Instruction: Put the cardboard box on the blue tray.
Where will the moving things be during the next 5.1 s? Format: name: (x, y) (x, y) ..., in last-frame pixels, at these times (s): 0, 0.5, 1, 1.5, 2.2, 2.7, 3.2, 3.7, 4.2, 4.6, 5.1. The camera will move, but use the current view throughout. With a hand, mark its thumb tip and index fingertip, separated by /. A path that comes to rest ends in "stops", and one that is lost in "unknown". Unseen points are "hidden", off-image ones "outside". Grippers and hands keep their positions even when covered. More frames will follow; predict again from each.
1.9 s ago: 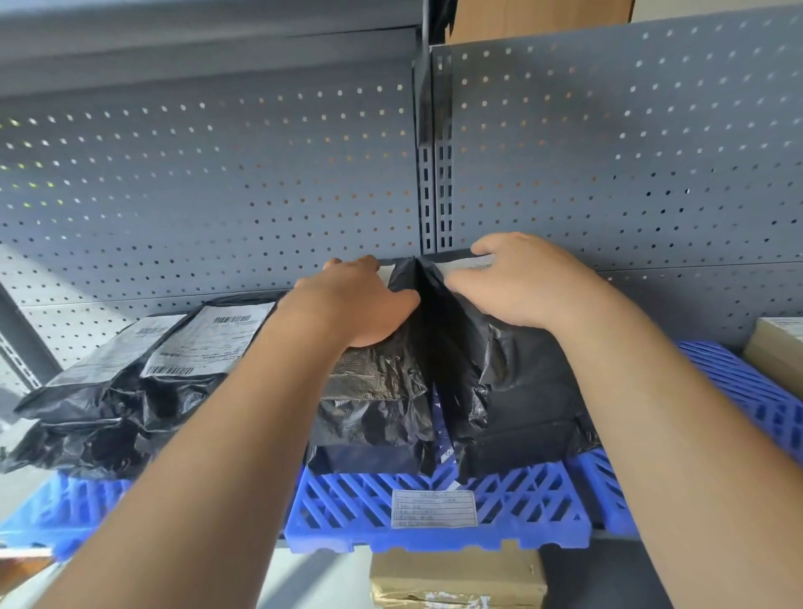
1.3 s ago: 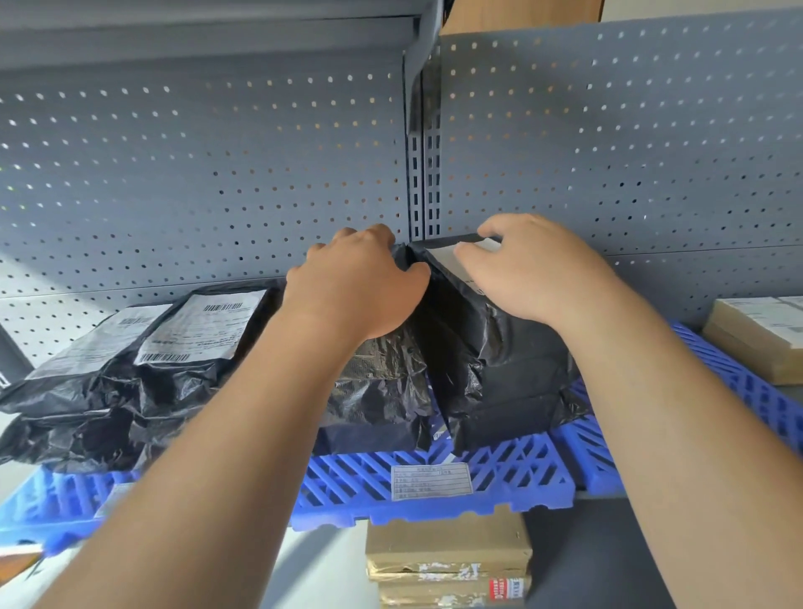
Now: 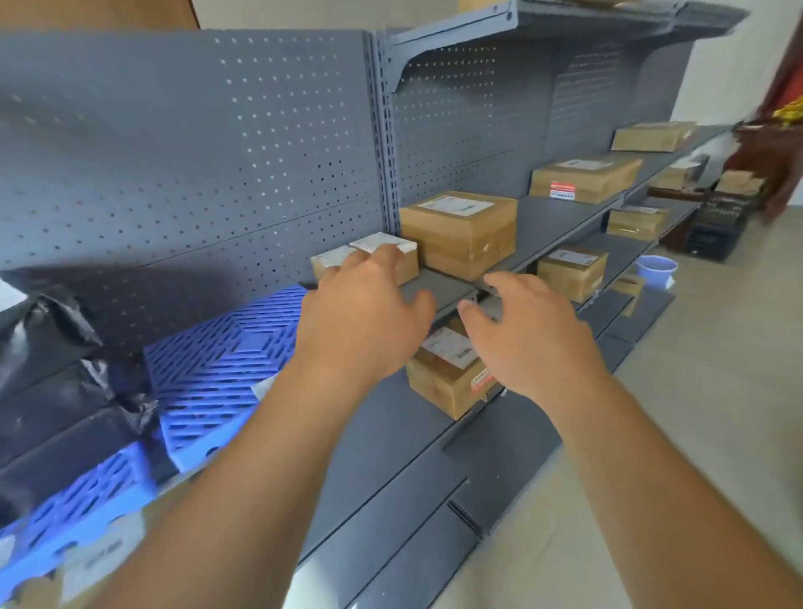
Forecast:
left hand: (422, 291)/(402, 258) (592, 333)/(578, 301) (627, 335)/(624, 308) (688, 324)/(684, 306) (678, 275)/(666, 263) (613, 268)/(600, 264) (570, 275)/(550, 273) (543, 294)/(524, 295) (516, 296)/(501, 296) (514, 297)/(495, 296) (536, 311)/(512, 302)
right hand: (466, 296)/(485, 276) (635, 339)/(654, 320) (657, 338)/(700, 324) (714, 330)/(758, 315) (701, 275)/(717, 264) (631, 260)/(636, 253) (578, 267)/(569, 261) (546, 287)/(539, 283) (520, 295)/(508, 286) (520, 293)/(507, 289) (537, 302)/(526, 293)

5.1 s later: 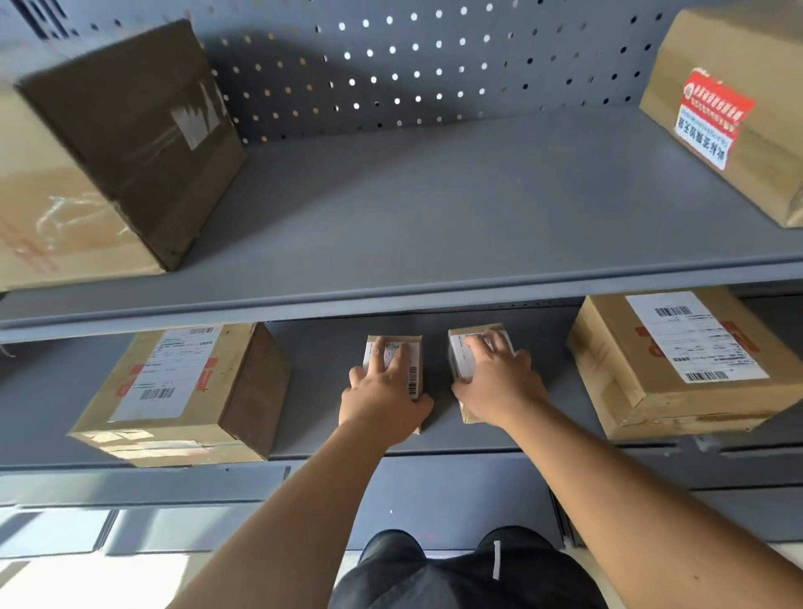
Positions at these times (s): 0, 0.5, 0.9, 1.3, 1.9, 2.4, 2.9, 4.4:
small cardboard box with white label: (395, 374) (379, 420) (305, 462) (84, 586) outside outside outside outside
small cardboard box with white label: (479, 368) (484, 409) (440, 433) (266, 514) outside outside outside outside
left hand: (426, 396)/(407, 348) (410, 431)/(391, 377) (352, 474)/(305, 404) outside unknown
right hand: (456, 380)/(469, 345) (461, 407)/(465, 366) (422, 450)/(419, 393) (201, 570)/(209, 470) unknown

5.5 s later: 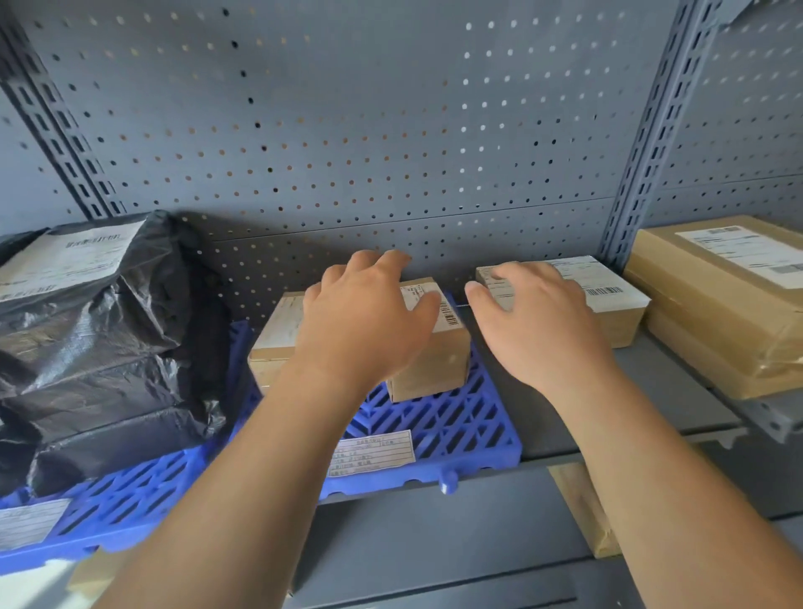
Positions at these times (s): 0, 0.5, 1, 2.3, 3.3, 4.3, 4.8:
small white-topped cardboard box: (502, 291) (502, 291) (502, 291) (540, 324) (595, 237) (280, 264) (288, 287)
small white-topped cardboard box: (605, 299) (605, 299) (605, 299) (631, 325) (691, 265) (424, 272) (399, 280)
left hand: (434, 288)/(404, 247) (561, 269)/(525, 231) (560, 275)/(533, 259) (594, 325)/(555, 283) (651, 237)/(607, 172) (325, 252)/(298, 193) (329, 263)/(306, 219)
right hand: (477, 280)/(494, 273) (600, 252)/(611, 224) (593, 275)/(588, 258) (625, 318)/(613, 293) (684, 257)/(666, 216) (414, 243)/(424, 205) (381, 256)/(398, 221)

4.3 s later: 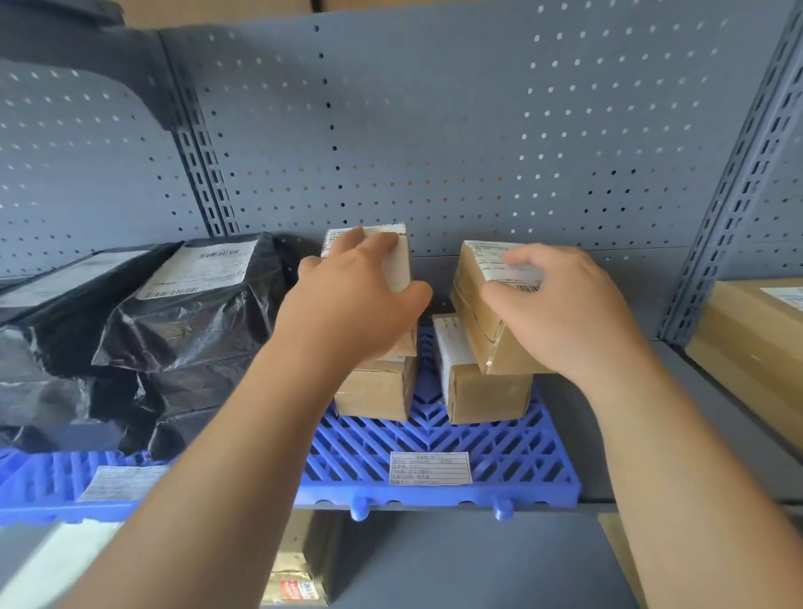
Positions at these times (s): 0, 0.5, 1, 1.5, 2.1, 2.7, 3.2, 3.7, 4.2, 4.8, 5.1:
small cardboard box with white label: (375, 387) (375, 387) (375, 387) (375, 387) (375, 387) (379, 392) (392, 386) stops
small white-topped cardboard box: (374, 286) (376, 306) (376, 314) (377, 313) (377, 313) (371, 311) (387, 307) stops
small white-topped cardboard box: (499, 304) (473, 310) (467, 311) (473, 311) (473, 311) (481, 309) (477, 305) stops
left hand: (413, 279)/(393, 227) (414, 289)/(394, 248) (422, 287)/(395, 257) (394, 251)/(378, 226) (357, 233)/(317, 212) (308, 285)/(324, 289) (327, 288)/(357, 303) (344, 289)/(366, 299) (335, 290)/(346, 297) (345, 294)/(349, 286) (347, 325)/(331, 310)
right hand: (494, 278)/(503, 244) (460, 286)/(475, 256) (454, 269)/(462, 268) (486, 247)/(483, 241) (531, 246)/(537, 226) (526, 284)/(503, 281) (506, 305)/(499, 293) (502, 302)/(501, 279) (493, 307)/(493, 282) (488, 319)/(494, 286) (485, 338)/(508, 303)

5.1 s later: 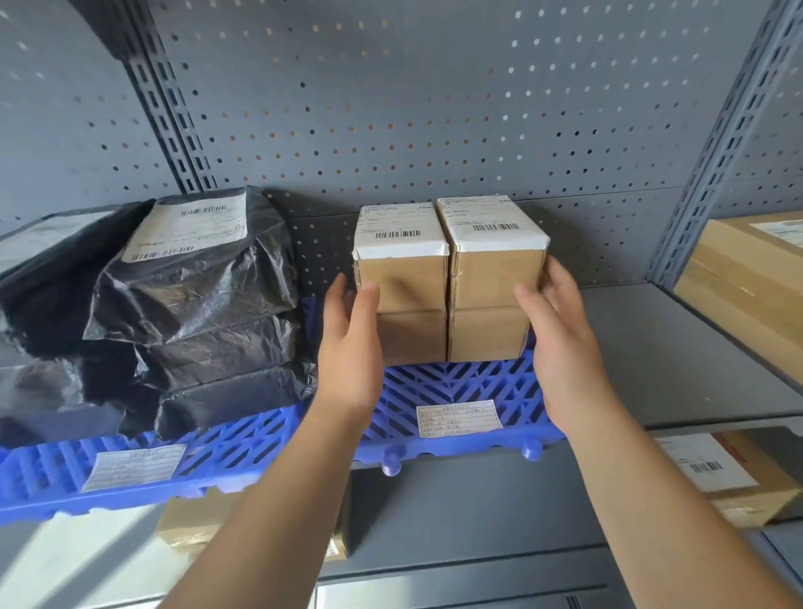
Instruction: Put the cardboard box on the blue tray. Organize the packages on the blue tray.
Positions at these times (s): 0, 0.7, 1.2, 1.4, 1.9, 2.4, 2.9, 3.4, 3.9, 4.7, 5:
black plastic package with white label: (192, 264) (192, 264) (192, 264) (192, 264) (192, 264) (192, 264) (205, 261) (179, 264) (183, 262) (222, 256) (202, 257)
black plastic package: (56, 380) (56, 380) (56, 380) (56, 380) (56, 380) (56, 380) (54, 382) (68, 370) (69, 364) (81, 358) (79, 357)
black plastic package: (216, 352) (216, 352) (216, 352) (216, 352) (216, 352) (216, 352) (213, 352) (170, 360) (160, 360) (190, 350) (157, 354)
black plastic package: (65, 422) (65, 422) (65, 422) (65, 422) (65, 422) (65, 422) (64, 423) (74, 412) (75, 406) (87, 402) (89, 402)
black plastic package: (228, 399) (228, 399) (228, 399) (228, 399) (228, 399) (228, 399) (241, 395) (198, 402) (184, 404) (204, 394) (173, 399)
left hand: (366, 279)/(340, 267) (426, 475)/(366, 409) (158, 588)/(133, 496) outside/(0, 514) outside outside outside outside/(31, 311) outside/(17, 301) outside/(34, 307) outside/(1, 312)
right hand: (515, 283)/(530, 247) (510, 468)/(535, 381) (235, 571)/(278, 439) (92, 563)/(148, 442) (158, 434)/(203, 372) (271, 286)/(267, 297) (259, 263)/(269, 258) (162, 280)/(225, 278) (160, 292)/(203, 291) (193, 287)/(243, 321) (160, 310)/(187, 303)

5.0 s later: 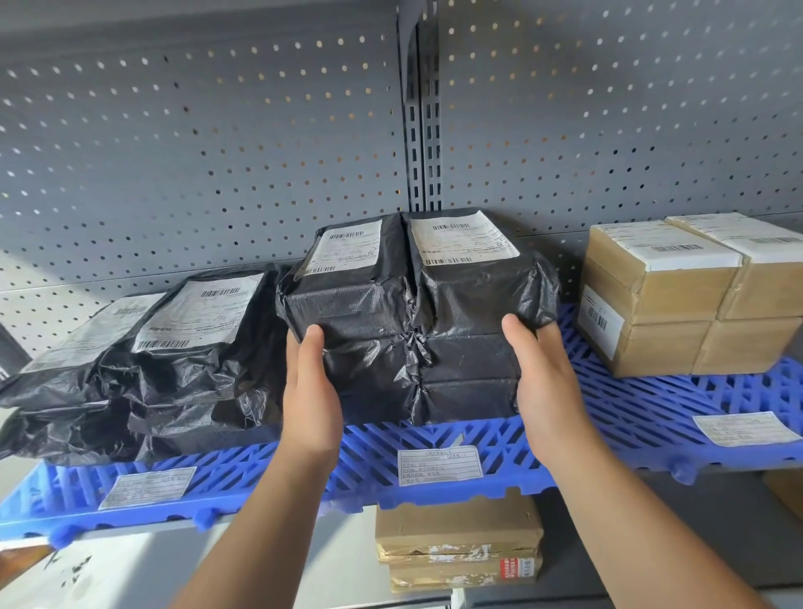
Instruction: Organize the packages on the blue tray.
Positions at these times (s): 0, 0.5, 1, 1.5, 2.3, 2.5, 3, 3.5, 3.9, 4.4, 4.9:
black plastic package with white label: (477, 270) (473, 269) (470, 247) stops
small black plastic package: (65, 431) (65, 431) (65, 431) (65, 431) (65, 431) (65, 431) (65, 431) (65, 431) (76, 433) (80, 433) (94, 428)
left hand: (313, 326)/(297, 320) (319, 328)/(312, 329) (331, 353)/(320, 339) (334, 409)/(313, 384) outside outside outside (8, 353)/(11, 326) (39, 331)/(61, 320) (52, 344)/(70, 358) (78, 335)/(95, 344)
right hand: (506, 314)/(498, 310) (498, 323)/(495, 318) (514, 345)/(535, 313) (510, 402)/(531, 356) outside/(114, 557) (63, 606)/(110, 519) (149, 375)/(191, 325) (172, 308)/(207, 284) (203, 328)/(188, 309) (180, 322)/(219, 302) (195, 338)/(191, 302)

